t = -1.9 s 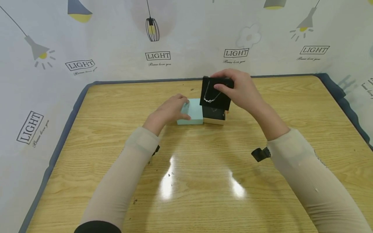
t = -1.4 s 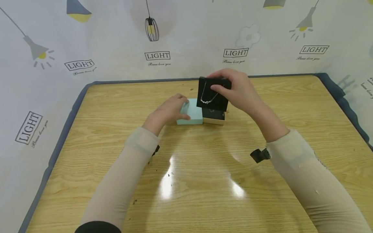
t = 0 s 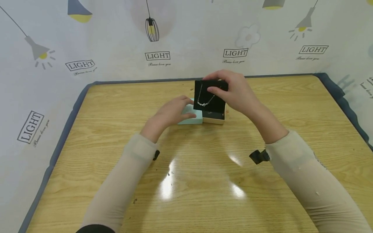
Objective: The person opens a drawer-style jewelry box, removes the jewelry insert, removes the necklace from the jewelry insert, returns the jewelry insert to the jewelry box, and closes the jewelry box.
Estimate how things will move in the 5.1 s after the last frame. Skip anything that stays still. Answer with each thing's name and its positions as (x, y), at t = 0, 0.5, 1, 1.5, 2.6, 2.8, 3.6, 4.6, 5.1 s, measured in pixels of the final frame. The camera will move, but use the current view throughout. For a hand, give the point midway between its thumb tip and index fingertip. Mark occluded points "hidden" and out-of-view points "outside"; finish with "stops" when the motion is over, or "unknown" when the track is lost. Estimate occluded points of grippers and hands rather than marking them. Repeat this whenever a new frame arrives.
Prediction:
black foam jewelry insert: (210, 96) (211, 97) (211, 97) (209, 99) (208, 107) (207, 107) (204, 108) (202, 105) (202, 105)
silver necklace: (205, 100) (205, 101) (204, 101) (203, 104) (203, 112) (202, 113) (200, 113) (198, 110) (199, 110)
left hand: (195, 111) (199, 108) (197, 103) (194, 95) (197, 103) (196, 104) (194, 103) stops
right hand: (206, 86) (206, 87) (206, 87) (205, 89) (201, 96) (201, 96) (210, 87) (206, 88) (200, 94)

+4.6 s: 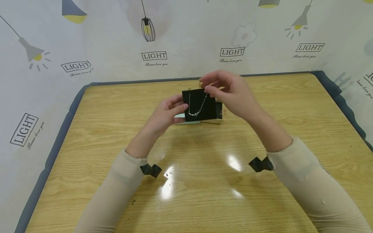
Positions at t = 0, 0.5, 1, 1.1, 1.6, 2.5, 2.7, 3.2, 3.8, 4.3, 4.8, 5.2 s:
black foam jewelry insert: (199, 105) (200, 105) (199, 104) (199, 104) (198, 103) (200, 106) (199, 106) (200, 108) (200, 111) (199, 113) (200, 116) (200, 118)
silver necklace: (196, 110) (196, 109) (197, 108) (197, 108) (200, 109) (204, 112) (205, 113) (205, 113) (206, 118) stops
left hand: (189, 102) (190, 101) (190, 100) (190, 100) (193, 101) (199, 106) (199, 107) (197, 109) (196, 110) (196, 111) (196, 113) (196, 115)
right hand: (203, 87) (197, 93) (198, 95) (199, 96) (200, 99) (203, 105) (203, 106) (203, 105) (201, 108) (201, 109) (200, 107) (200, 106)

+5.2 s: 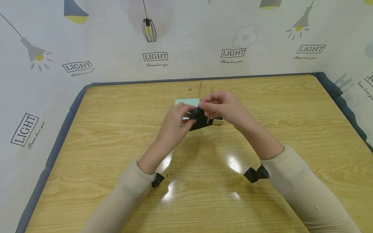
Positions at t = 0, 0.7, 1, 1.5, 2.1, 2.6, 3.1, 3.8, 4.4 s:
silver necklace: (208, 119) (210, 117) (210, 117) (212, 115) (214, 112) (213, 115) (210, 115) stops
right hand: (201, 107) (203, 104) (204, 103) (206, 101) (207, 102) stops

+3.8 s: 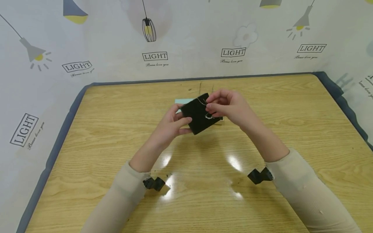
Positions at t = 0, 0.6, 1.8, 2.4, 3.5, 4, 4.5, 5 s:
left hand: (190, 112) (190, 113) (190, 112) (191, 113) (194, 113) (197, 114) stops

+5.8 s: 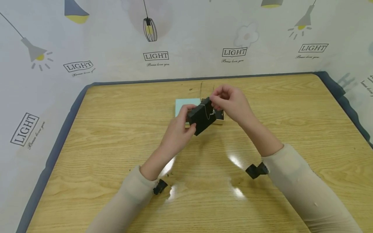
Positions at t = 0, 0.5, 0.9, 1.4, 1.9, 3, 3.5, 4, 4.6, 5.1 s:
right hand: (211, 99) (211, 98) (211, 97) (211, 97) (209, 99) (209, 103) (210, 106) (206, 108) (205, 110) (205, 111)

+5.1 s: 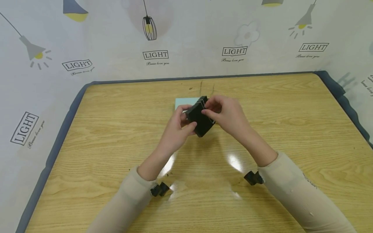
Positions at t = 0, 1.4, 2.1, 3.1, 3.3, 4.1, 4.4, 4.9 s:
black foam jewelry insert: (200, 116) (201, 120) (202, 126) (205, 130) stops
silver necklace: (206, 110) (207, 121) (204, 120) (203, 114) (203, 112) (206, 102) (209, 97) (219, 85)
left hand: (195, 115) (194, 117) (195, 120) (196, 124) stops
right hand: (204, 110) (204, 109) (203, 107) (204, 99) (204, 97) (208, 88) (213, 83) (225, 69)

